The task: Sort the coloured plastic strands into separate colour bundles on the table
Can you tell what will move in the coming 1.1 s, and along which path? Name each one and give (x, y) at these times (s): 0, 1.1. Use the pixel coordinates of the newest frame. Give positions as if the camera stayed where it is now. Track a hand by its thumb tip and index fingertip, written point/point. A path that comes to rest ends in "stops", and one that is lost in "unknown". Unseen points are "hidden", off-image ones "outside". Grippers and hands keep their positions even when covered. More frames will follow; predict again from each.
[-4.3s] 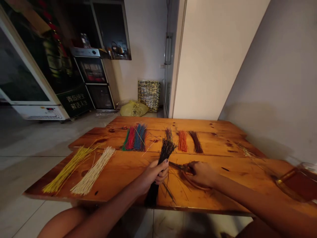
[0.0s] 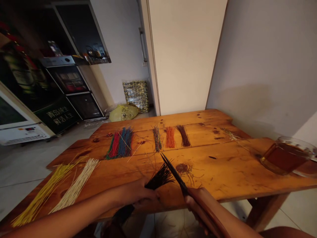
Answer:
red-handled scissors: (187, 194) (166, 173)
black strand bundle: (146, 190) (143, 163)
left hand: (158, 198)/(156, 194) (154, 153)/(144, 164)
right hand: (189, 207)/(179, 199) (164, 168)/(165, 166)

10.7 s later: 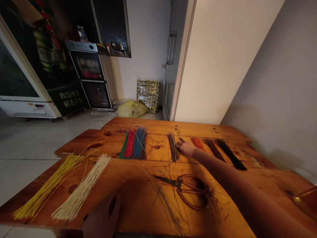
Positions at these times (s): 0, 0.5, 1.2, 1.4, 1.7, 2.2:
red-handled scissors: (185, 188) (185, 188) (187, 181) (205, 177) (251, 196) outside
few loose mixed strands: (167, 204) (167, 204) (167, 204) (167, 204) (171, 209) (156, 203)
left hand: (116, 198)/(115, 197) (117, 197)/(117, 196) (134, 212)/(134, 211) (155, 217)/(159, 202) (180, 206)/(186, 194) (168, 190)/(174, 186)
right hand: (178, 149)/(177, 148) (184, 144)/(180, 144) (195, 188)/(193, 183) (208, 187)/(206, 181) (250, 218)/(243, 200) outside/(233, 220)

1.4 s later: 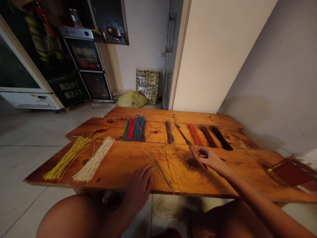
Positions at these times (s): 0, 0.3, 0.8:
red-handled scissors: (193, 151) (225, 161) (226, 189)
few loose mixed strands: (163, 172) (165, 175) (153, 171)
left hand: (152, 178)/(155, 168) (171, 171)/(177, 164) (163, 161)/(168, 159)
right hand: (195, 157)/(194, 154) (222, 174)/(220, 165) (215, 188)/(210, 178)

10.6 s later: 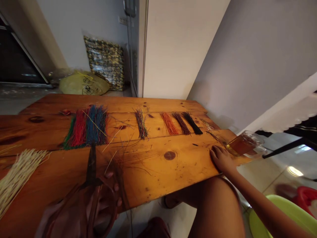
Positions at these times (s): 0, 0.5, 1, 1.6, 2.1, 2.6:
red-handled scissors: hidden hidden (144, 191) (182, 161) (181, 160) (180, 167)
right hand: (211, 149)/(212, 145) (209, 142)/(207, 139) (150, 234)/(143, 210) (187, 170)/(191, 171) (186, 168)/(189, 168) (190, 179)/(192, 178)

